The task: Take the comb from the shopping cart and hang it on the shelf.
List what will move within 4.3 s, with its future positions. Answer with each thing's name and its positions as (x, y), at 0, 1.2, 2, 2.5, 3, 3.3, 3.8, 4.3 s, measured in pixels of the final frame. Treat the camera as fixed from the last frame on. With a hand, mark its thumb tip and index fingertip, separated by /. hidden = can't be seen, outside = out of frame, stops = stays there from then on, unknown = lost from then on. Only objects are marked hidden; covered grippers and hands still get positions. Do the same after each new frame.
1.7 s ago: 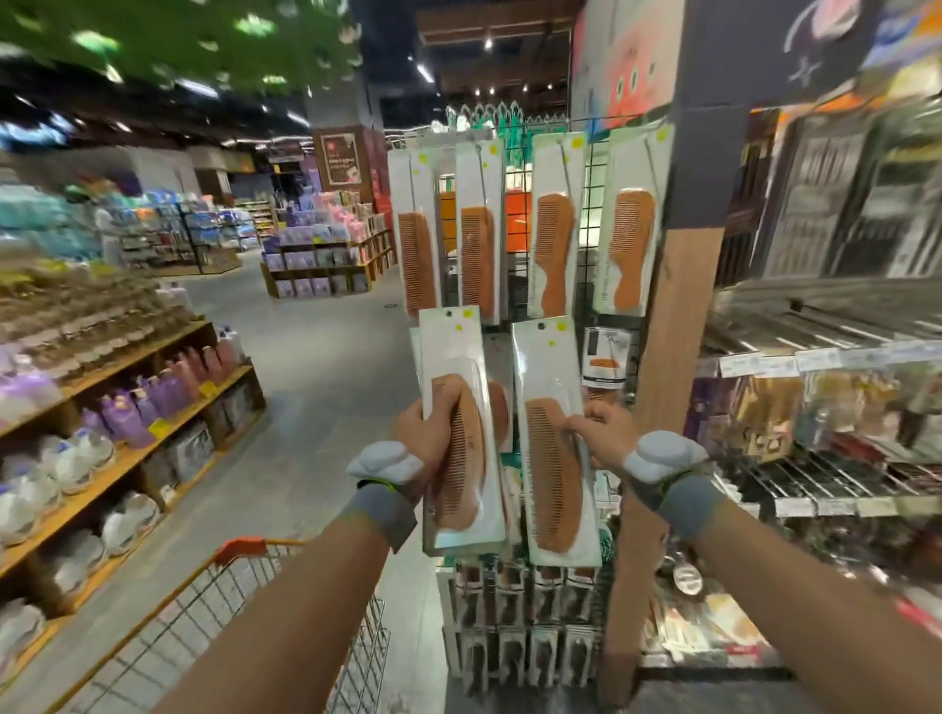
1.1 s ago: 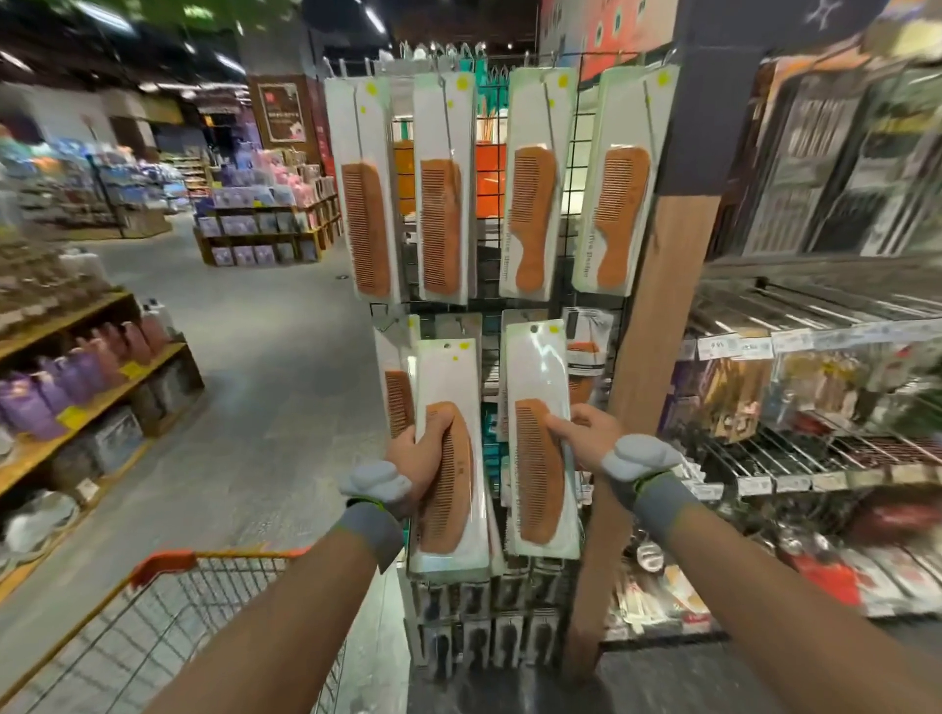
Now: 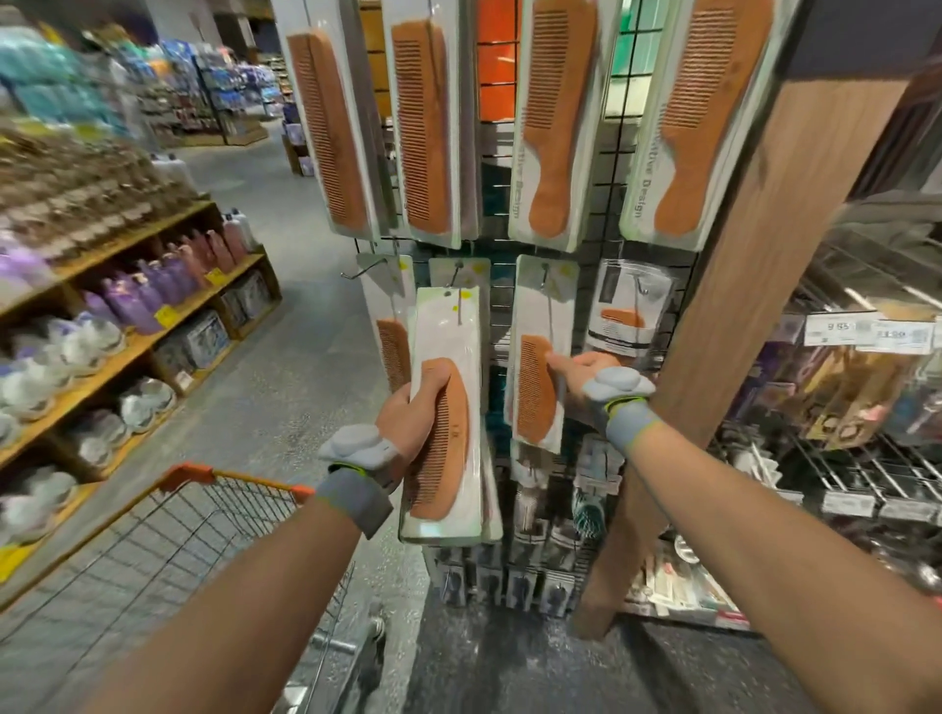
packaged curved wooden comb: (542, 361) (548, 342) stops
packaged curved wooden comb: (443, 417) (360, 458) (436, 426) (452, 381) (462, 344) (452, 340) stops
packaged curved wooden comb: hidden (231, 494) (261, 445) (287, 403) (293, 389) (275, 413) (195, 460) (168, 486)
left hand: (444, 364)/(451, 394) (328, 404)/(364, 437) (337, 377)/(354, 409) (343, 353)/(359, 384) (352, 359)/(361, 390) (340, 370)/(352, 398) (285, 365)/(324, 408) (276, 414)/(306, 440)
right hand: (544, 350)/(555, 374) (377, 420)/(382, 443) (446, 403)/(458, 414) (455, 345)/(465, 375) (467, 334)/(494, 361) (417, 377)/(421, 395) (329, 411)/(340, 423) (334, 425)/(327, 445)

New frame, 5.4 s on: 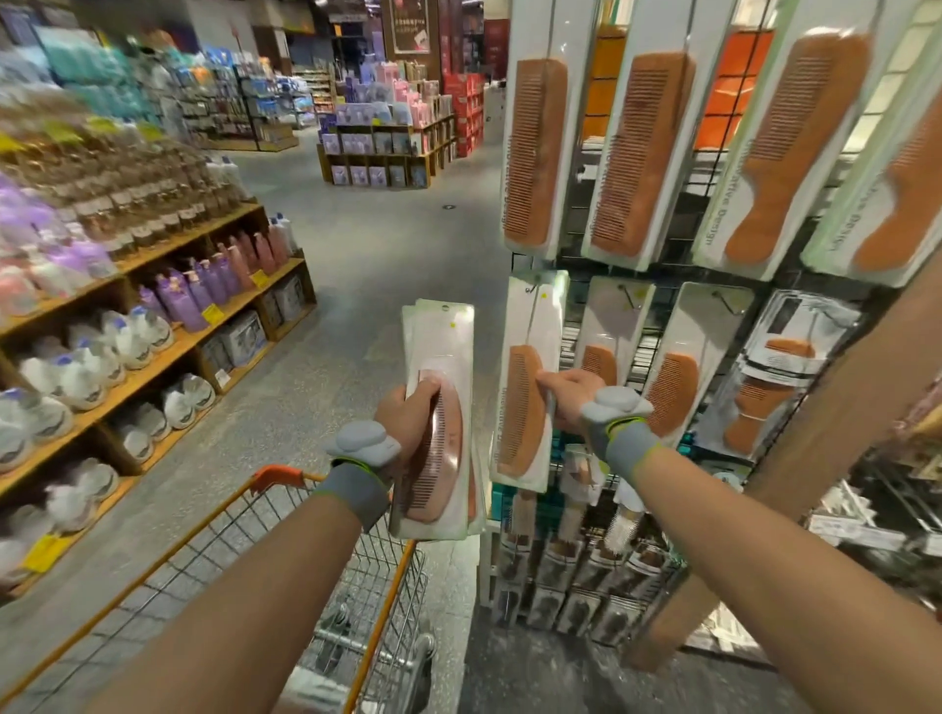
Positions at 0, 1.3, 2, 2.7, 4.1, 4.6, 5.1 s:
packaged curved wooden comb: (525, 386) (522, 361) (522, 361) hidden hidden hidden hidden
packaged curved wooden comb: (439, 427) (456, 434) (536, 455) (531, 409) (532, 355) stops
packaged straight wooden comb: hidden hidden (445, 444) (453, 415) (438, 361) (552, 268) (534, 120)
packaged curved wooden comb: hidden hidden hidden hidden hidden (462, 248) (434, 175)
left hand: (435, 377)/(435, 393) (456, 372)/(454, 392) (437, 396)/(444, 406) (448, 369)/(448, 386) (442, 310)/(434, 321) (480, 205)/(473, 206) (441, 123)/(441, 130)
right hand: (533, 369)/(542, 392) (466, 407)/(486, 414) (540, 432)/(548, 433) (532, 393)/(541, 413) (454, 349)/(465, 363) (573, 245)/(584, 260) (562, 94)/(573, 109)

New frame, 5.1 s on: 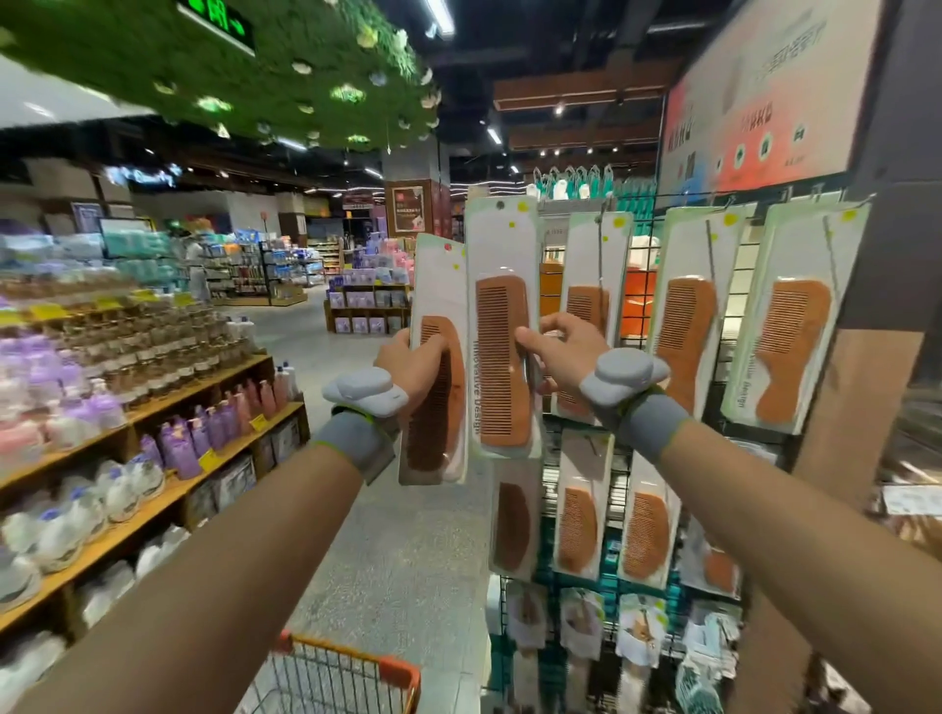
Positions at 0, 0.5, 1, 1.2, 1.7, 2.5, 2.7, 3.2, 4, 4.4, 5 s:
packaged curved wooden comb: (436, 368) (424, 372) (448, 379) (459, 392) (517, 501) (603, 578) (603, 578) (587, 522) (578, 505) hidden hidden
left hand: (441, 337)/(441, 339) (429, 343)/(430, 345) (453, 351)/(456, 355) (462, 367)/(466, 373) (510, 454)/(509, 474) (584, 540)/(574, 545) (587, 539)/(577, 543) (574, 509)/(568, 508) (462, 613)/(468, 617) outside outside
right hand: (519, 323)/(529, 327) (515, 317)/(537, 316) (518, 322)/(538, 346) (507, 348)/(523, 372) (533, 482)/(542, 507) (628, 554)/(637, 562) (629, 554)/(647, 566) (604, 518)/(600, 521) (504, 610)/(509, 612) (361, 705)/(363, 708) outside

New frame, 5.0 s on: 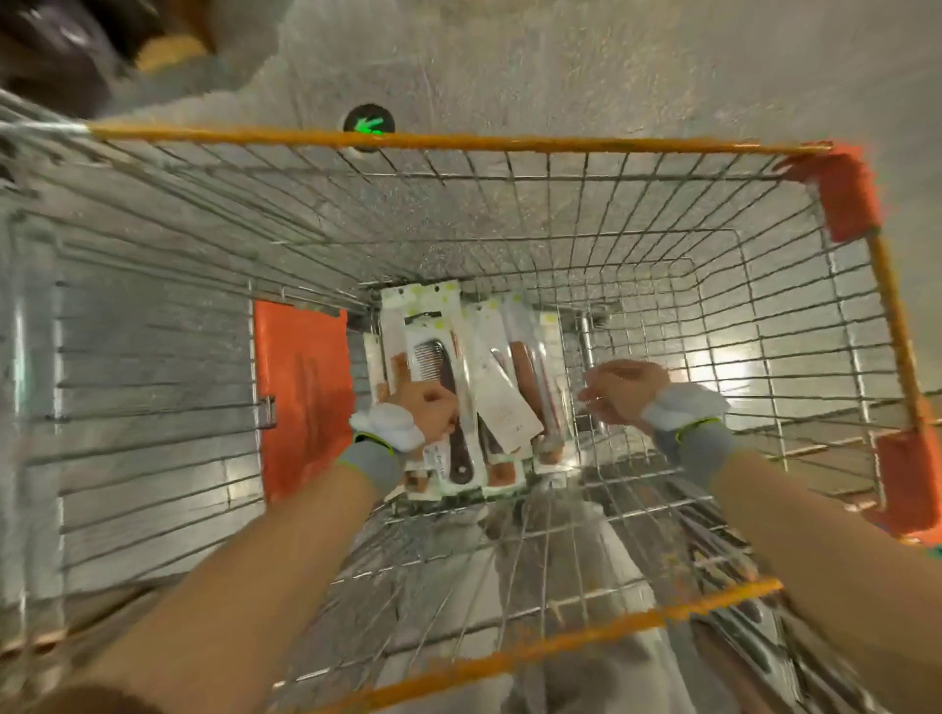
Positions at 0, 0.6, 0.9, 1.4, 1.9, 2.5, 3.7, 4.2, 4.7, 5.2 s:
packaged curved wooden comb: (500, 400) (489, 402) (505, 408) (559, 364) (540, 371) (541, 354) (541, 354) hidden hidden hidden
packaged dark handled comb: (443, 400) (437, 402) (436, 405) (491, 394) (478, 400) (504, 397) (511, 388) (549, 395) (534, 379) (535, 382)
packaged tortoiseshell handled comb: hidden hidden hidden (432, 381) (432, 381) (433, 389) (477, 382) (513, 388) (505, 380) (497, 372)
left hand: (450, 402)/(455, 416) (426, 405)/(419, 405) (455, 402)/(416, 395) (489, 398)/(475, 395) (475, 385)/(468, 394) (447, 386)/(415, 372) (472, 395)/(471, 388) (486, 390)/(494, 385) (487, 401)/(484, 385) (502, 379)/(499, 383)
right hand: (584, 378)/(583, 379) (503, 414)/(517, 410) (525, 406)/(522, 401) (584, 406)/(581, 401) (540, 421)/(541, 418) (503, 396)/(510, 396) (516, 391)/(514, 390) (546, 400)/(552, 388) (531, 381)/(572, 367) (529, 381)/(549, 373)

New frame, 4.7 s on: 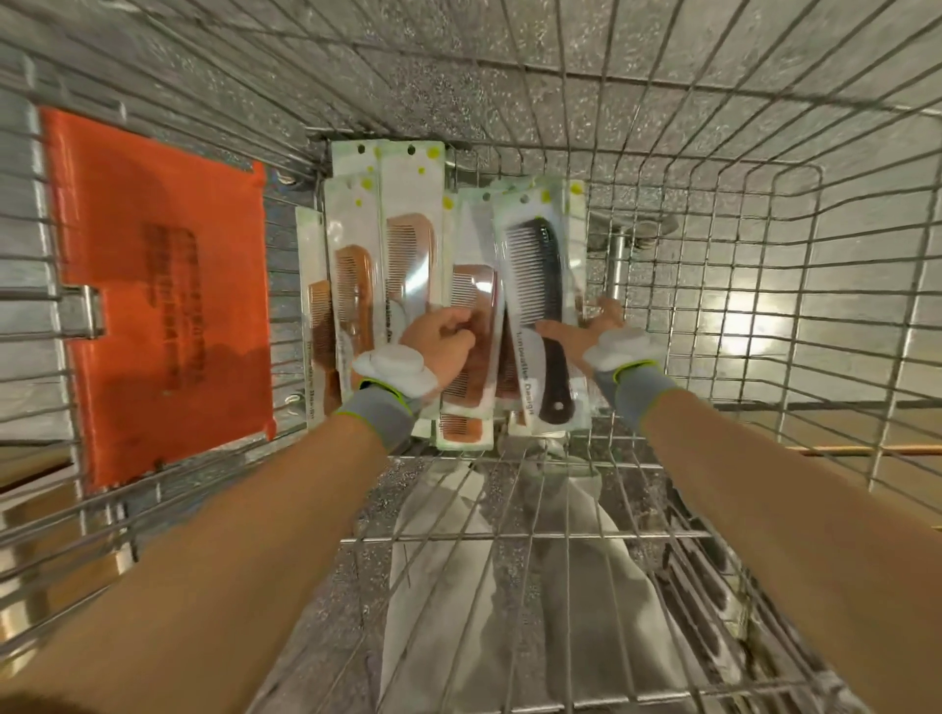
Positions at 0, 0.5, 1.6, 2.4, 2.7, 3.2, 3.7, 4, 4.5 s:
packaged dark handled comb: (542, 312) (541, 318) (445, 381) hidden hidden hidden hidden hidden hidden
left hand: (466, 333)/(468, 307) (491, 307)/(487, 311) (500, 353)/(460, 270) unknown
right hand: (536, 316)/(601, 303) (532, 317)/(565, 307) (753, 420)/(771, 377) unknown

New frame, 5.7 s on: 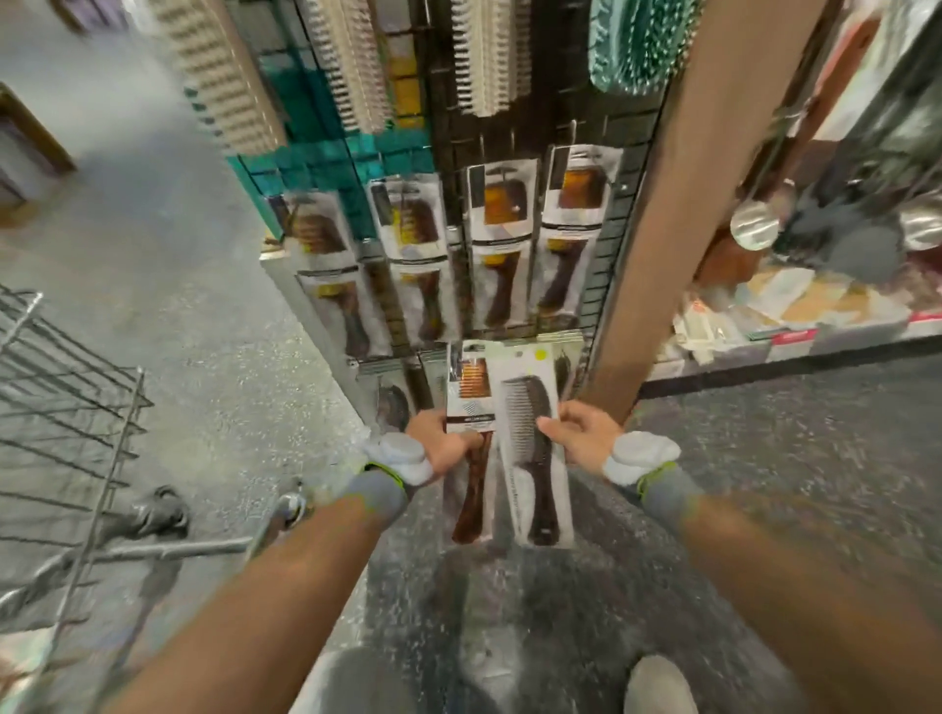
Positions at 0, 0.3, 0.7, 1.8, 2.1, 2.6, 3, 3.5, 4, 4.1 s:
packaged dark handled comb: (531, 446) (505, 488) (454, 483) (445, 398) stops
packaged tortoiseshell handled comb: (471, 442) (437, 476) (403, 488) (411, 471) (433, 461) (458, 388) (511, 334) (540, 328) (507, 304) (500, 287)
left hand: (479, 441)/(476, 418) (446, 463)/(441, 446) (407, 472)/(404, 459) (417, 467)/(415, 454) (424, 441)/(423, 435) (451, 368)/(445, 357) (490, 315)/(466, 298) (524, 325)/(501, 314) (486, 274)/(453, 275) (481, 274)/(467, 261)
right hand: (542, 421)/(561, 429) (507, 446)/(518, 456) (468, 447)/(479, 452) (464, 391)/(468, 414) (453, 418)/(458, 428) (483, 360)/(482, 370) (537, 310)/(539, 319) (568, 302)/(568, 305) (533, 277)/(554, 283) (522, 261)/(541, 273)

